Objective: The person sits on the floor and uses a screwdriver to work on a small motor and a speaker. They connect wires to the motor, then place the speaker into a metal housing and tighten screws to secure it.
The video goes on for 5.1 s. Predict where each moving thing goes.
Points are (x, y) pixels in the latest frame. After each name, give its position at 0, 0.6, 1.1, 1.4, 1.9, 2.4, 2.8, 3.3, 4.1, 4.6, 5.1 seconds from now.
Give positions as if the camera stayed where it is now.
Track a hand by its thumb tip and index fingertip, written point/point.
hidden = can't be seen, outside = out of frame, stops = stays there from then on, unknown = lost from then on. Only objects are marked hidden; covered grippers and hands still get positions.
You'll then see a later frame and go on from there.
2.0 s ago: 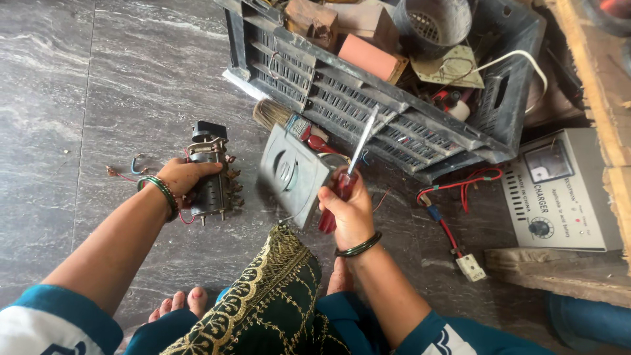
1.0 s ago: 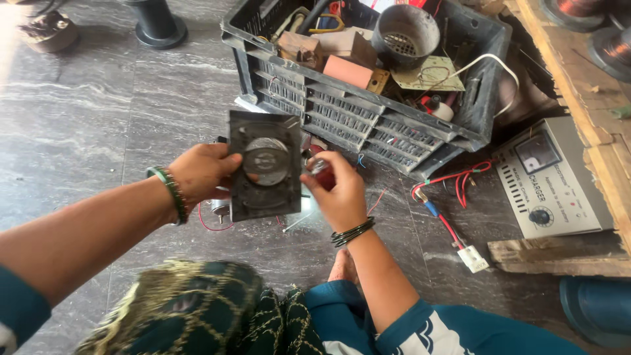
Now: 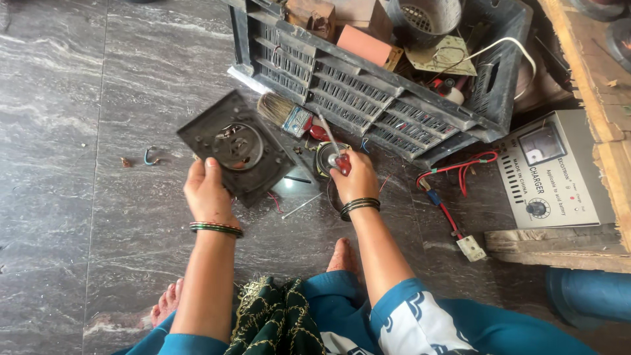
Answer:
dark rectangular speaker housing plate: (237, 147) (248, 150) (254, 148) (251, 146) (288, 136) (312, 149) (298, 152) (297, 148) (302, 151) stops
small brass-framed speaker: (329, 159) (344, 156) (349, 159) (342, 173) (360, 164) (326, 154) (313, 153) (317, 154) (318, 156) (318, 153) (318, 151)
red-handled screwdriver: (338, 156) (349, 160) (378, 150) (378, 156) (410, 142) (376, 137) (361, 139) (326, 149) (330, 150) stops
left hand: (206, 159)/(213, 150) (224, 159)/(231, 149) (233, 157)/(239, 149) (229, 153)/(236, 145) (263, 145)/(274, 138) (301, 152)/(302, 135) (290, 149)/(290, 134) (280, 149)/(289, 133) (285, 154)/(302, 142) (286, 153)/(302, 142) (292, 152)/(306, 140)
right hand: (331, 172)/(341, 154) (340, 168)/(353, 159) (360, 153)/(366, 149) (356, 161)/(359, 154) (392, 163)/(389, 139) (350, 145)/(360, 135) (329, 151)/(350, 137) (307, 170)/(334, 127) stops

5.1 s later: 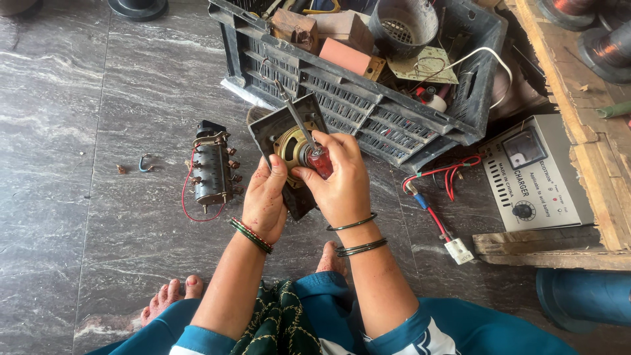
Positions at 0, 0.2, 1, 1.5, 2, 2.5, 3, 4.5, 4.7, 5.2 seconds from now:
dark rectangular speaker housing plate: (289, 150) (287, 152) (277, 157) (206, 154) (191, 157) (167, 161) (177, 162) (245, 170) (254, 173) (268, 170)
small brass-framed speaker: (298, 151) (296, 153) (285, 159) (208, 151) (193, 153) (170, 159) (179, 160) (249, 166) (256, 170) (275, 173)
red-handled screwdriver: (314, 150) (313, 150) (298, 156) (376, 131) (315, 165) (279, 195) (297, 195) (307, 203) (307, 203) hidden
small metal screw: hidden hidden hidden hidden hidden hidden hidden (280, 157) (294, 148) (270, 166)
left hand: (277, 155)/(292, 144) (297, 165)/(292, 144) (289, 166)/(285, 152) (208, 152)/(198, 140) (182, 158)/(176, 143) (161, 166)/(157, 149) (168, 165)/(166, 148) (239, 170)/(240, 156) (252, 175)/(249, 157) (286, 183)/(282, 167)
right hand: (295, 170)/(314, 134) (300, 167)/(314, 133) (289, 173)/(302, 139) (352, 136)/(367, 122) (309, 175)/(314, 167) (280, 207)/(278, 192) (300, 201)/(295, 188) (282, 159)/(282, 150) (301, 152)/(297, 144) (272, 169)/(273, 158)

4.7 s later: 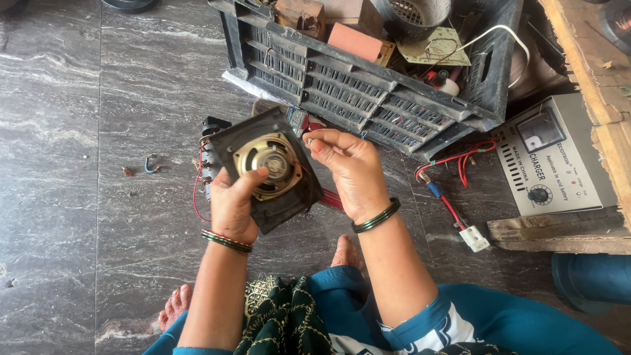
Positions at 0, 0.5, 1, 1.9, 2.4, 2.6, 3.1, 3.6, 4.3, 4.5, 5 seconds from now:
dark rectangular speaker housing plate: (266, 169) (281, 165) (285, 164) (287, 153) (286, 147) (286, 146) (292, 143) (275, 160) (258, 164) (257, 160) (275, 150)
small brass-framed speaker: (268, 166) (287, 168) (293, 171) (299, 169) (297, 160) (296, 160) (299, 164) (285, 164) (254, 158) (253, 154) (272, 144)
red-handled screwdriver: (328, 198) hidden hidden hidden hidden hidden hidden hidden (314, 189) (315, 187) (394, 108)
small metal screw: (308, 141) (285, 162) (286, 164) (285, 160) hidden hidden hidden hidden hidden hidden hidden
left hand: (265, 171)/(261, 152) (299, 177)/(294, 161) (308, 179)/(301, 166) (310, 179)/(296, 169) (307, 175)/(288, 169) (308, 174)/(289, 162) (313, 176)/(293, 161) (297, 175)/(281, 164) (234, 159)/(239, 148) (235, 157)/(238, 145) (262, 149)/(258, 134)
right hand: (315, 146)/(310, 137) (287, 165)/(288, 153) (288, 170)/(290, 158) (288, 165)/(297, 155) (288, 164)/(295, 157) (288, 161)/(295, 153) (293, 159)/(307, 157) (282, 167)/(288, 159) (329, 200)/(328, 183) (333, 202)/(333, 191) (403, 102)/(422, 81)

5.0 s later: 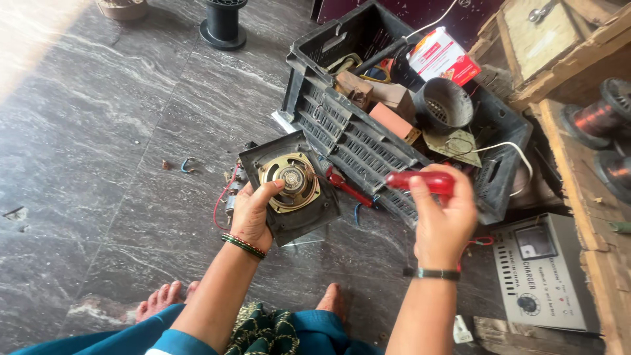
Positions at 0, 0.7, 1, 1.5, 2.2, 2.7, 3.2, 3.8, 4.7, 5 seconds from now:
dark rectangular speaker housing plate: (291, 187) (320, 201) (322, 201) (324, 202) (327, 202) (327, 203) (327, 202) (315, 208) stops
small brass-framed speaker: (290, 181) (320, 196) (323, 198) (326, 199) (329, 199) (329, 200) (329, 200) (318, 206) stops
red-handled screwdriver: (404, 181) (388, 192) (380, 191) (378, 191) (378, 188) (378, 190) (378, 189) (358, 192) stops
left hand: (281, 183)/(280, 169) (313, 198)/(314, 182) (322, 202)/(318, 187) (326, 203)/(320, 187) (329, 204)/(323, 189) (328, 206)/(324, 190) (328, 206)/(322, 191) (319, 211)/(313, 196) stops
right hand: (413, 179)/(433, 167) (406, 202)/(459, 176) (396, 202)/(448, 176) (391, 199)/(442, 171) (393, 195)/(439, 170) (392, 197)/(440, 172) (392, 194)/(441, 169) (376, 206)/(407, 155) (374, 201)/(405, 159) (363, 198)/(386, 163)

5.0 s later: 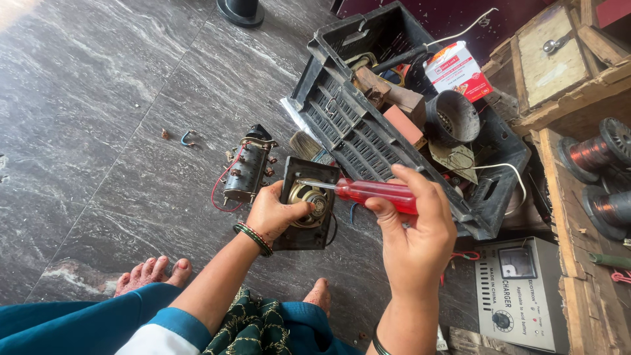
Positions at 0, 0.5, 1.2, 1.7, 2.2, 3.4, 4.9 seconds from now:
dark rectangular speaker housing plate: (307, 204) (306, 204) (302, 201) (303, 203) (301, 207) (310, 221) (319, 234)
small brass-framed speaker: (310, 202) (309, 203) (304, 200) (305, 201) (303, 205) (314, 218) (324, 231)
red-handled screwdriver: (362, 191) (360, 189) (353, 192) (348, 194) (337, 183) (357, 189) (375, 220)
left hand: (311, 206)/(305, 192) (310, 207)/(304, 193) (307, 205)/(301, 191) (308, 207)/(302, 194) (306, 208)/(302, 194) (312, 218)/(307, 207) (323, 233)/(328, 218)
right hand: (368, 194)/(397, 163) (384, 185)/(404, 161) (374, 206)/(386, 181) (367, 215)/(378, 170) (355, 192)/(357, 158) (384, 168)/(400, 165) (409, 248)/(421, 234)

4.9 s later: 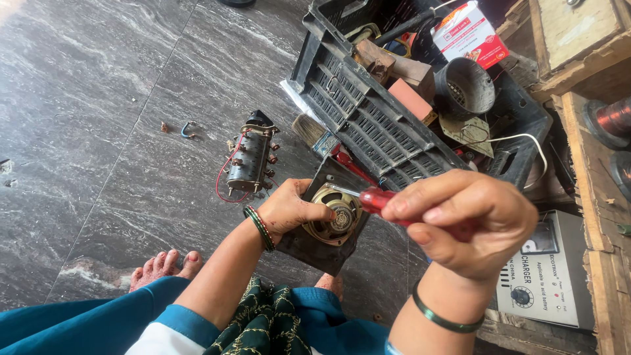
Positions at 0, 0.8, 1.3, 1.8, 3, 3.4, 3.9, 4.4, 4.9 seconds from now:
dark rectangular speaker housing plate: (328, 217) (320, 207) (326, 217) (306, 196) (319, 207) (326, 223) (302, 200) (327, 218) (317, 205)
small brass-framed speaker: (333, 214) (326, 206) (330, 214) (309, 194) (324, 203) (332, 220) (307, 195) (333, 217) (321, 203)
red-handled screwdriver: (383, 202) (398, 161) (359, 166) (330, 126) (333, 115) (346, 153) (329, 145) (370, 167) (375, 156)
left hand: (332, 216)/(337, 200) (323, 209)/(328, 191) (321, 217)/(329, 199) (310, 194)/(309, 181) (319, 205)/(324, 187) (320, 222)/(335, 203) (310, 193)/(298, 184) (320, 218)/(335, 196) (319, 206)/(325, 189)
right hand: (420, 230)/(433, 214) (465, 151)/(452, 145) (415, 176)/(401, 167) (367, 98)/(351, 85) (339, 96)/(344, 62) (395, 181)/(390, 168) (359, 90)/(356, 104) (456, 189)/(452, 174) (460, 140)/(462, 151)

